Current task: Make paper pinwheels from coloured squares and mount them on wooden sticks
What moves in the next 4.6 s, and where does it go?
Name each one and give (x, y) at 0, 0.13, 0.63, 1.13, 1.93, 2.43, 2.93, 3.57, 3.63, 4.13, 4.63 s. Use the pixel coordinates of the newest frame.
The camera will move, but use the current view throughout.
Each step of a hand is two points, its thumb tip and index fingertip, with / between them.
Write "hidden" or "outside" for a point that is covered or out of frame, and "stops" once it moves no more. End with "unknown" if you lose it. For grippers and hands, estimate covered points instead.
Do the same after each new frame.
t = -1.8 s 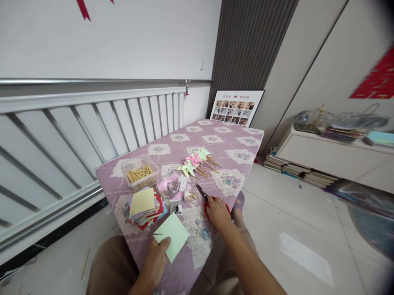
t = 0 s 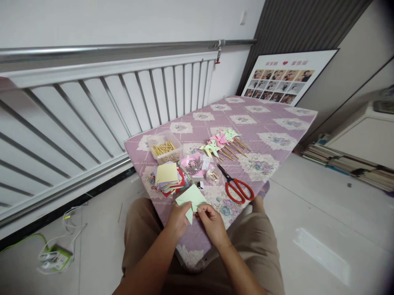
light green paper square: (191, 201) (191, 201) (192, 201) (192, 201) (195, 206) (202, 209) (204, 208) (208, 203) (208, 203) (208, 203) hidden
left hand: (195, 202)/(194, 198) (195, 202)/(194, 198) (196, 204)/(195, 197) (197, 205)/(194, 196) (195, 209)/(194, 204) (197, 211)/(200, 205) unknown
right hand: (198, 208)/(198, 213) (198, 207)/(199, 212) (199, 207)/(200, 212) (199, 207)/(200, 213) (209, 203)/(210, 197) (203, 209)/(207, 194) (204, 208)/(209, 194) (210, 204)/(216, 194) (210, 204)/(216, 195) (209, 203)/(213, 197) (205, 208)/(207, 205)

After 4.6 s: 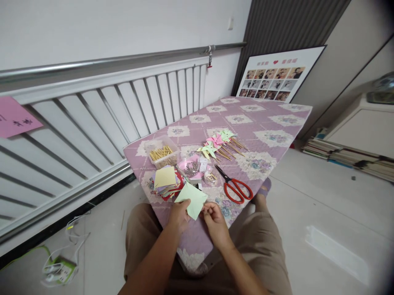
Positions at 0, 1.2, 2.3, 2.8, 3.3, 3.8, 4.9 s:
light green paper square: hidden (192, 201) (190, 201) (190, 206) (195, 213) (197, 215) (198, 215)
right hand: (203, 210)/(205, 206) (198, 206)/(198, 212) (197, 207)/(198, 213) (210, 205)/(210, 209) (209, 224)/(202, 217) (208, 219)/(207, 223) (201, 217)/(206, 221)

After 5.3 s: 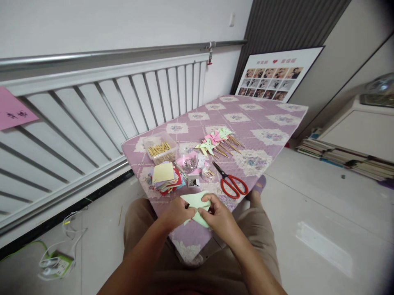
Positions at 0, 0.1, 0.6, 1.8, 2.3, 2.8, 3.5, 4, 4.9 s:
light green paper square: (197, 208) (197, 207) (199, 206) (201, 202) (196, 200) (196, 209) (202, 215) (204, 213) (202, 209)
left hand: (193, 211)/(192, 215) (194, 210)/(191, 216) (197, 207)/(198, 210) (202, 204)/(204, 202) (194, 199)/(193, 196) (194, 206)/(194, 207) (200, 213)/(201, 217) (203, 211)/(204, 212) (203, 207)/(204, 208)
right hand: (199, 210)/(201, 201) (199, 209)/(202, 192) (200, 208)/(210, 183) (202, 204)/(216, 192) (215, 202)/(216, 196) (217, 221)/(206, 209) (209, 216)/(210, 224) (208, 212)/(212, 218) (206, 208)/(211, 209)

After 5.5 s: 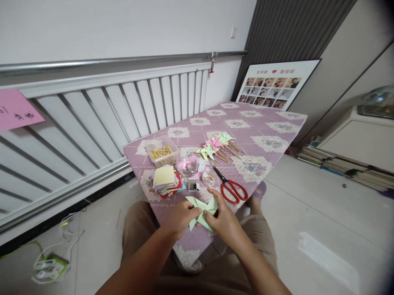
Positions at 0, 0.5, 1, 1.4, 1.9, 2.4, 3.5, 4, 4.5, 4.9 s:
light green paper square: (202, 211) (202, 211) (192, 211) (179, 203) (179, 202) (178, 204) (179, 204) (182, 202) (187, 200) (191, 198)
left hand: (203, 209)/(203, 211) (203, 213)/(203, 211) (190, 211)/(190, 209) (180, 202)/(179, 199) (179, 201)/(178, 199) (179, 202)/(178, 200) (179, 201)/(178, 201) (183, 201)/(181, 200) unknown
right hand: (207, 212)/(207, 190) (206, 211)/(207, 190) (204, 203)/(208, 189) (198, 206)/(196, 203) (199, 208)/(196, 205) (201, 201)/(198, 203) (190, 186)/(189, 185) (204, 196)/(205, 199) (211, 197)/(214, 202) (204, 199)/(209, 203)

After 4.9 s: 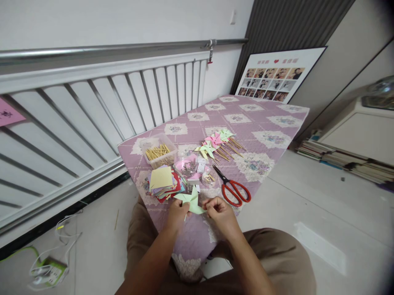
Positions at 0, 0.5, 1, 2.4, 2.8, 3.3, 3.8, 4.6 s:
small metal pin: (204, 206) (200, 205) (195, 205) hidden hidden hidden hidden hidden
right hand: (205, 204)/(210, 209) (199, 201)/(202, 206) (195, 202)/(196, 207) (196, 207)/(195, 211) (196, 207)/(195, 211) (196, 206)/(195, 209) (194, 208)/(193, 209) (193, 207)/(197, 193)

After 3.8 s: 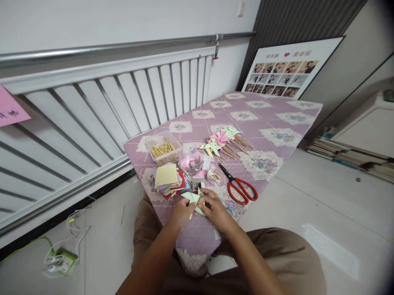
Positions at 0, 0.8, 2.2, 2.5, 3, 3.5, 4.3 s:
right hand: (200, 205)/(198, 207) (198, 204)/(202, 190) (197, 206)/(195, 204) (197, 205)/(196, 203) (198, 204)/(198, 206) (198, 204)/(197, 204) (201, 203)/(200, 205)

